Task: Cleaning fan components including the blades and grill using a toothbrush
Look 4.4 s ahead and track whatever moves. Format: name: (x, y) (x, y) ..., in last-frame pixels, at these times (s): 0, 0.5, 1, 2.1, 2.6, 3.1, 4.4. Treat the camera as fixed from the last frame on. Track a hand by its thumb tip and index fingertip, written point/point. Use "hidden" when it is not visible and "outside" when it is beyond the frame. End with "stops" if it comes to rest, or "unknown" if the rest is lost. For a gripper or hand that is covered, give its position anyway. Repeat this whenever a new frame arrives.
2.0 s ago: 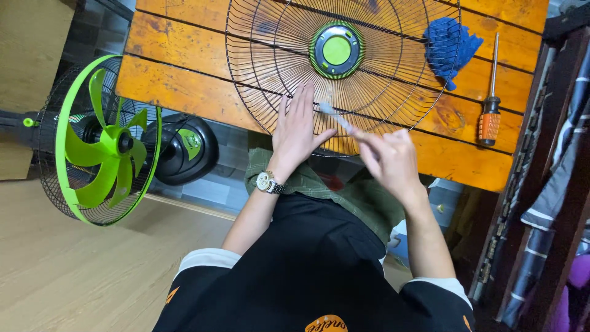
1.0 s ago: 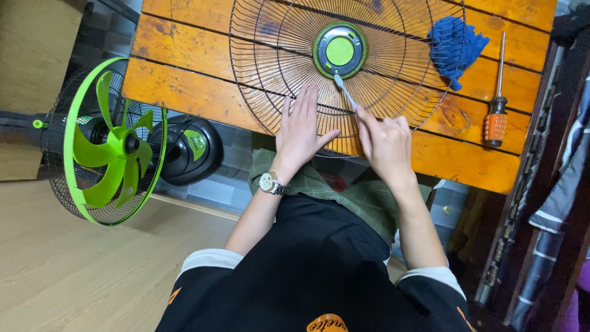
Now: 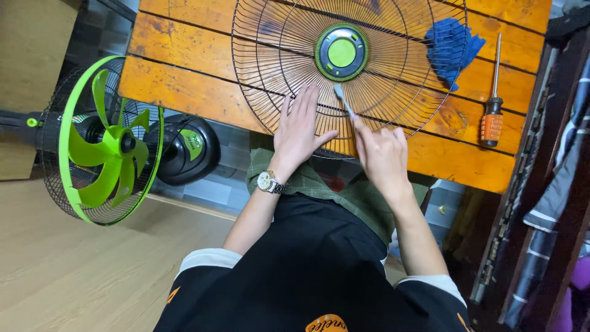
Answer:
toothbrush: (350, 112) (362, 119) (361, 88) (341, 118) (352, 115) (349, 118) (352, 130)
left hand: (340, 133)/(318, 89) (340, 134)/(320, 92) (320, 125)/(310, 91) (340, 129)/(323, 99) stops
right hand: (360, 132)/(355, 119) (377, 147)/(372, 130) (370, 116)/(368, 100) (349, 138)/(345, 127) (362, 133)/(358, 127) (363, 138)/(361, 136) (361, 149)/(361, 148)

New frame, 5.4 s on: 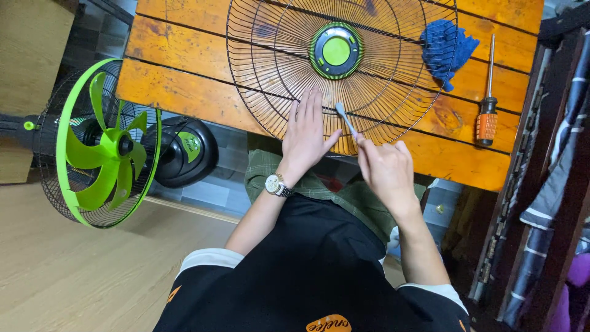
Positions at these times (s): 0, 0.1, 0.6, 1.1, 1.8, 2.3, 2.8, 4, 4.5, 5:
toothbrush: (352, 130) (355, 133) (353, 129) (349, 124) (346, 98) (353, 107) (349, 131) (361, 122) (353, 123) (398, 97)
round wire fan grill with green hub: (336, 51) (336, 51) (339, 52) (346, 56) (342, 53) (345, 54) (344, 53) (344, 55) (345, 57) (349, 57)
left hand: (341, 130)/(320, 92) (341, 131)/(320, 93) (330, 129)/(318, 94) (346, 128)/(324, 100) stops
right hand: (362, 150)/(359, 145) (365, 153)/(363, 150) (362, 149)/(360, 144) (357, 141)/(357, 140) (356, 120)/(354, 114) (366, 127)/(363, 119) (360, 151)/(360, 147) (373, 142)/(370, 130) (362, 143)/(362, 138) (401, 124)/(403, 108)

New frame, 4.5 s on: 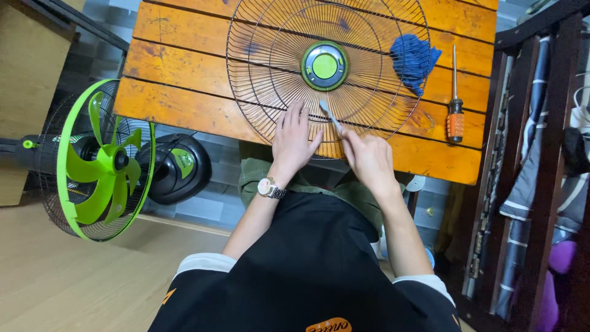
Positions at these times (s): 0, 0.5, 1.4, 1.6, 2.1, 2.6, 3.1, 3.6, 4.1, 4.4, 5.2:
toothbrush: (336, 124) (374, 99) (343, 96) (333, 102) (331, 130) (340, 101) (346, 120) (346, 94) (337, 97) (334, 103) (346, 105)
left hand: (322, 132)/(308, 109) (318, 130)/(308, 108) (338, 130)/(313, 109) (339, 133)/(313, 108) (336, 136)/(311, 110) (337, 138)/(312, 108) (336, 137)/(312, 108) (326, 132)/(308, 104) (333, 127)/(310, 101) (332, 125)/(308, 100) (332, 131)/(306, 98)
right hand: (345, 142)/(345, 138) (379, 123)/(379, 108) (349, 115)/(350, 101) (343, 121)/(339, 108) (343, 146)/(339, 143) (351, 115)/(345, 107) (362, 133)/(355, 127) (354, 112)/(351, 100) (344, 118)/(343, 105) (343, 120)/(340, 112) (356, 120)/(356, 118)

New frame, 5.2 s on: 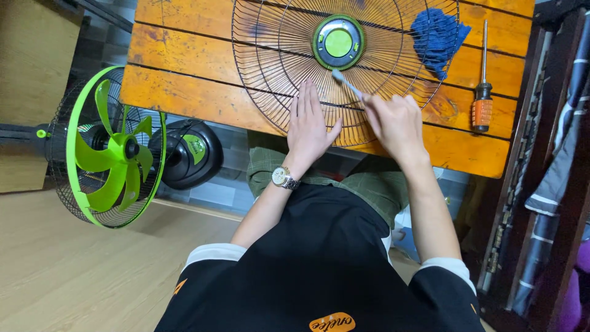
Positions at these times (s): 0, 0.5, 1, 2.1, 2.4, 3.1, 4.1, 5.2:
toothbrush: (358, 92) (352, 105) (355, 89) (364, 75) (352, 84) (343, 111) (365, 117) (358, 81)
right hand: (367, 109)/(367, 107) (364, 122)/(363, 122) (367, 108)/(364, 99) (371, 96)/(371, 84) (359, 103)/(357, 93) (351, 128)/(352, 125) (379, 131)/(379, 128) (366, 97)/(365, 92)

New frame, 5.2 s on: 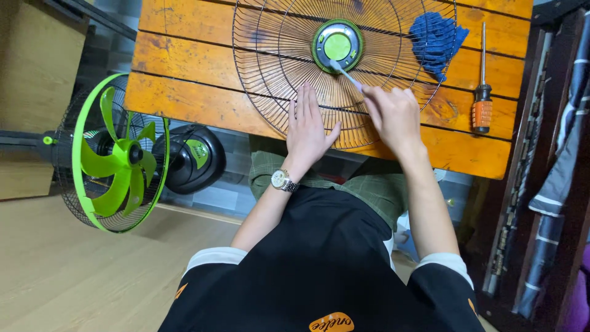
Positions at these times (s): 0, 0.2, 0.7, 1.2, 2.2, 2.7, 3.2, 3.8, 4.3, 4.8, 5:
toothbrush: (357, 84) (352, 102) (368, 92) (366, 75) (346, 118) (360, 85) (369, 118) (360, 116) (385, 74) (363, 83) (355, 87)
left hand: (340, 123)/(312, 89) (340, 123)/(313, 88) (339, 123)/(313, 89) (329, 120)/(306, 83) (344, 121)/(317, 90) (345, 123)/(318, 90) (345, 123)/(318, 89) (344, 123)/(317, 89) (343, 123)/(317, 90) (325, 119)/(309, 82) (321, 115)/(306, 80)
right hand: (365, 100)/(364, 95) (362, 118)/(362, 116) (379, 108)/(375, 98) (370, 96)/(369, 84) (356, 131)/(357, 129) (366, 100)/(368, 98) (383, 130)/(382, 127) (370, 135)/(371, 132) (393, 92)/(392, 79) (369, 104)/(369, 92) (361, 108)/(362, 96)

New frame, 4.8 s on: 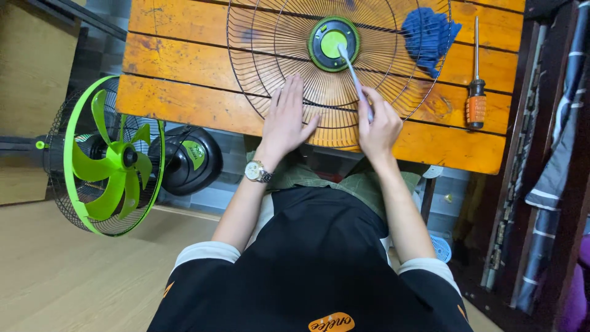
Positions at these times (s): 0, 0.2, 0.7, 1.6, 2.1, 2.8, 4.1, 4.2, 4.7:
toothbrush: (356, 80) (349, 84) (340, 93) (349, 101) (357, 84) (344, 105) (333, 86) (332, 90) (341, 89)
left hand: (320, 118)/(302, 81) (315, 114)/(299, 79) (334, 118)/(309, 90) (332, 123)/(308, 89) (333, 123)/(310, 89) (332, 123)/(307, 88) stops
right hand: (362, 102)/(362, 90) (355, 105)/(355, 94) (345, 111)/(345, 104) (361, 118)/(363, 115) (367, 100)/(369, 100) (357, 120)/(354, 114) (345, 99)/(346, 95) (340, 103)/(343, 100) (351, 105)/(352, 102)

